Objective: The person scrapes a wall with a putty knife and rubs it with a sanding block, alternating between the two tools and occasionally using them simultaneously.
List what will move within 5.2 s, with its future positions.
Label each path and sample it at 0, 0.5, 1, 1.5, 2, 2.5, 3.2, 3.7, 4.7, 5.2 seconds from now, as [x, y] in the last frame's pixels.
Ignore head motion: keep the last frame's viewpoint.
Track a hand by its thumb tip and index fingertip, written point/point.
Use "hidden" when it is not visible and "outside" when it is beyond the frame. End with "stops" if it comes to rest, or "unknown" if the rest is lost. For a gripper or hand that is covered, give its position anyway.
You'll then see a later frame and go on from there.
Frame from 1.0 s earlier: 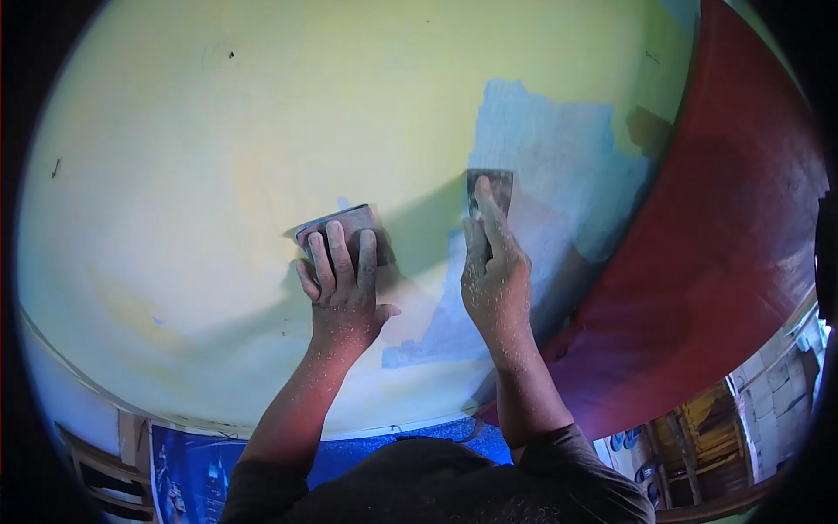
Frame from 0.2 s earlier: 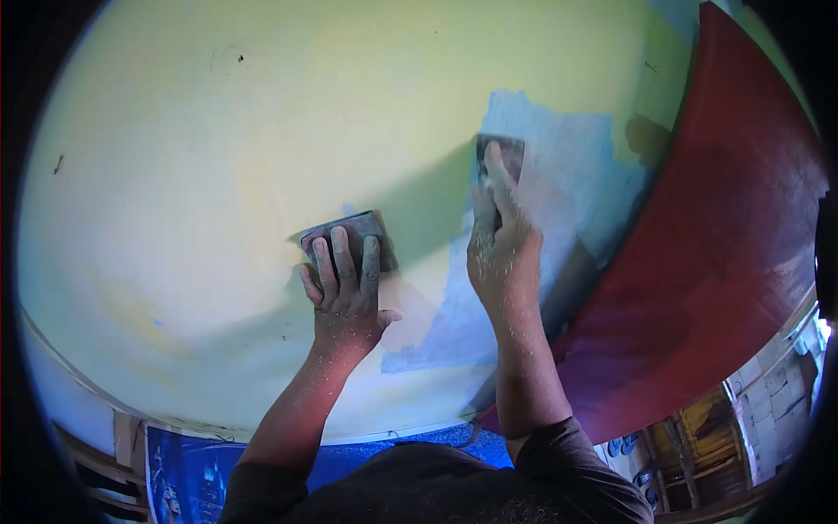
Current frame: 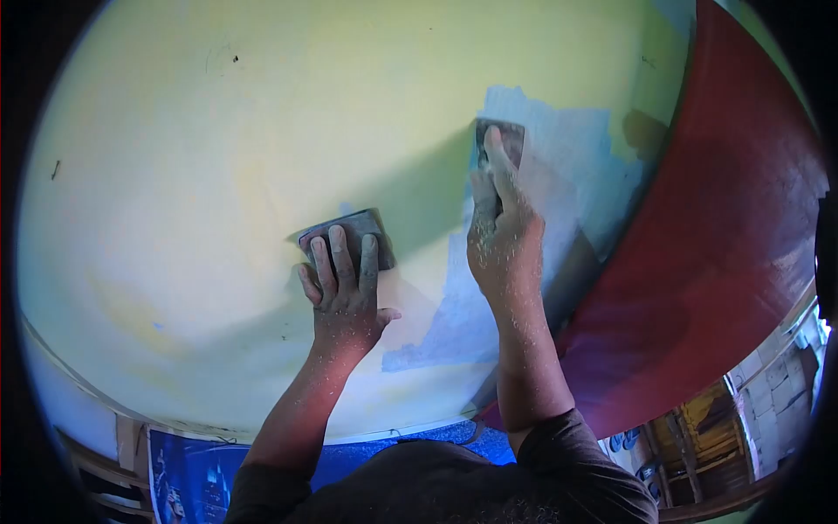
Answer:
metal putty knife: [499, 160] [504, 138] [503, 138] [503, 144] [507, 125] [511, 133] [511, 126] [510, 132] [485, 302] [491, 299]
dark sanding block: hidden hidden hidden [344, 242] [343, 241] [343, 240] [343, 242] [343, 243] [396, 235] [432, 182]
right hand: [481, 181]/[495, 133] [489, 159]/[501, 109] [488, 162]/[500, 113] [486, 161]/[501, 106] [490, 148]/[506, 98] [495, 149]/[510, 103] [494, 141]/[507, 96] [496, 147]/[507, 100] [463, 325]/[503, 286] [479, 321]/[506, 286]

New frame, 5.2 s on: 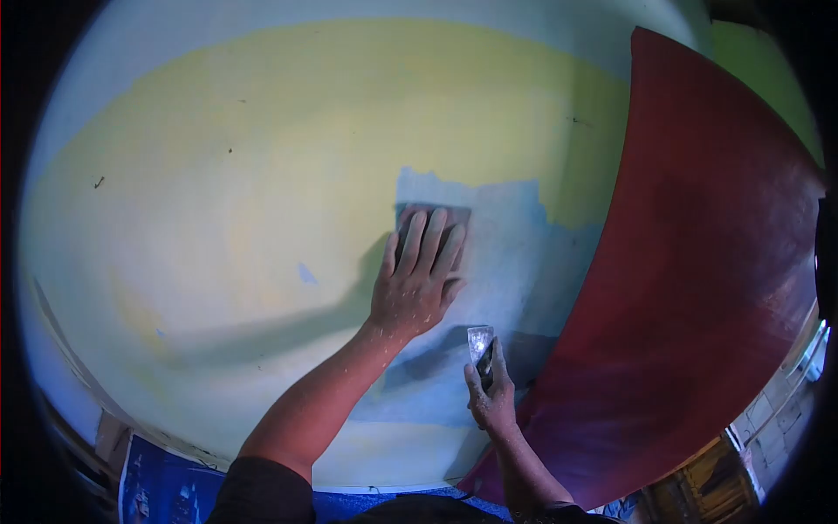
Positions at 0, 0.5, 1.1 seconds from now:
metal putty knife: [482, 354] [486, 269] [458, 256]
dark sanding block: [432, 237] [396, 260] [404, 228]
left hand: [459, 283]/[457, 231] [429, 283]/[429, 239] [434, 260]/[460, 225]
right hand: [468, 372]/[496, 343] [481, 306]/[513, 260] [445, 279]/[480, 217]

